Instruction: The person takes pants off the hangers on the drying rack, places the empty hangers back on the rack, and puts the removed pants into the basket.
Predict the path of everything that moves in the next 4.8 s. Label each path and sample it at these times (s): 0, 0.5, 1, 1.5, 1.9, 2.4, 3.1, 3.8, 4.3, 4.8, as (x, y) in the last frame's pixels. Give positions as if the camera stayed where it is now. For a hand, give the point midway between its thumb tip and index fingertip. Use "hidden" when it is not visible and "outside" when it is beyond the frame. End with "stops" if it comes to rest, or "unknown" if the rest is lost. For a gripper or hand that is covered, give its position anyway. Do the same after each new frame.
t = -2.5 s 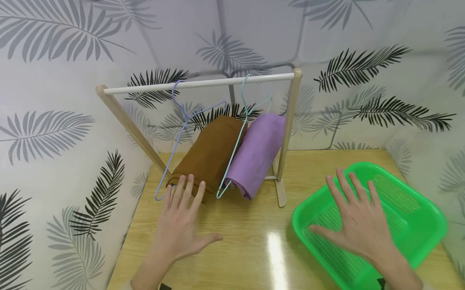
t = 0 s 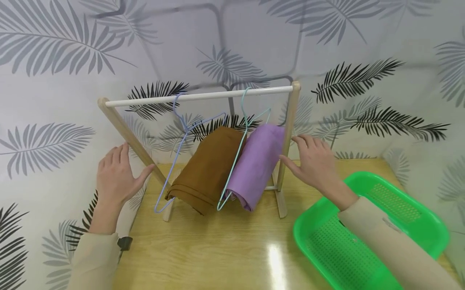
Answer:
wooden drying rack: (200, 96) (200, 96) (199, 97) (200, 96) (201, 97) (205, 97) (213, 96) (220, 95) (224, 95) (228, 95)
left hand: (149, 153) (147, 151) (148, 152) (146, 152) (146, 152) (149, 152) (154, 151) (159, 150) (162, 150) (164, 149)
right hand: (284, 148) (283, 146) (285, 146) (286, 146) (287, 146) (289, 146) (294, 146) (300, 146) (303, 147) (306, 147)

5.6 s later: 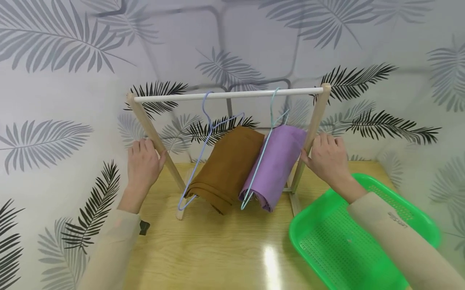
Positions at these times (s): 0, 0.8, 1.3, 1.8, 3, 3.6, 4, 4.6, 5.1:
left hand: (166, 149) (166, 150) (170, 153) (189, 151) (252, 170) (259, 175) (260, 175) (258, 179) (250, 175)

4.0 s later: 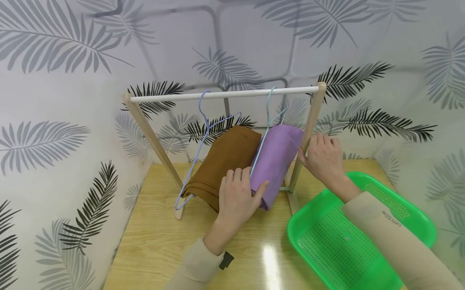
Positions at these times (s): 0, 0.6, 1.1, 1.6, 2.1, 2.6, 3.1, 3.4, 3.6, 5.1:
teal wire hanger: (267, 130) (267, 130) (267, 130) (267, 130) (268, 129) (268, 127) (267, 126) (268, 127) (267, 127) (267, 142)
folded purple pants: (275, 165) (275, 165) (275, 169) (273, 170) (274, 171) (274, 169) (274, 170) (274, 170) (274, 170) (272, 181)
left hand: (258, 174) (255, 178) (247, 175) (245, 173) (245, 172) (245, 170) (245, 173) (245, 175) (244, 177) (243, 192)

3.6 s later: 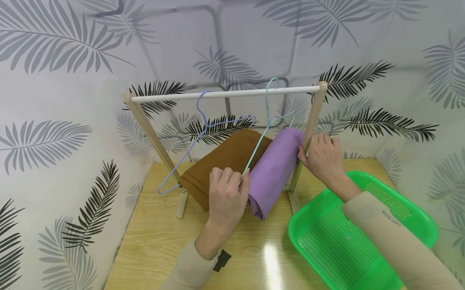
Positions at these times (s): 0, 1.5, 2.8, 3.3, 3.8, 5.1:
teal wire hanger: (268, 126) (268, 142) (263, 155) stops
folded purple pants: (275, 170) (273, 181) (268, 194) (266, 198) stops
left hand: (245, 176) (244, 192) (240, 205) (238, 208) stops
right hand: (303, 147) (302, 149) (296, 175) (292, 184) (286, 185) (278, 179)

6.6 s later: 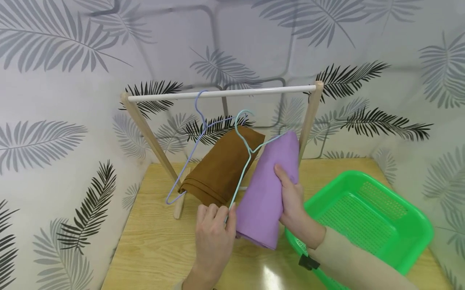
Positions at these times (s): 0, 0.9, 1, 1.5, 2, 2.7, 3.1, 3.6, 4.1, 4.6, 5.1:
teal wire hanger: (251, 154) (242, 153) (241, 153) (240, 155) (238, 155) (238, 155) (235, 154) (235, 154) (236, 155) (239, 157) (239, 158)
folded purple pants: (269, 193) (271, 193) (271, 194) (275, 186) (281, 180) (293, 185) (319, 193) (337, 196) (354, 199) (365, 203) (361, 198)
left hand: (232, 207) (228, 208) (227, 208) (226, 209) stops
right hand: (276, 165) (278, 162) (279, 162) (286, 152) (294, 144) (307, 145) (326, 153) (344, 161) (360, 171) (372, 176) (369, 174)

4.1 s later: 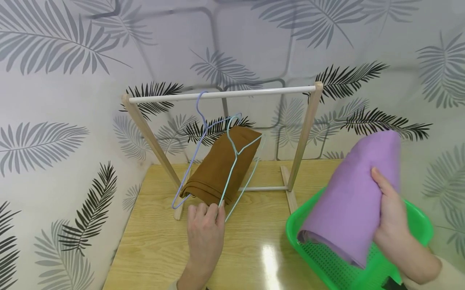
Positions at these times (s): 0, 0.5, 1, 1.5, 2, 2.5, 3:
folded purple pants: (354, 199) (365, 203) (361, 198) (350, 193) (346, 196) (345, 203) (343, 209)
right hand: (360, 171) (372, 175) (368, 174) (356, 170) (351, 174) (349, 181) (351, 187)

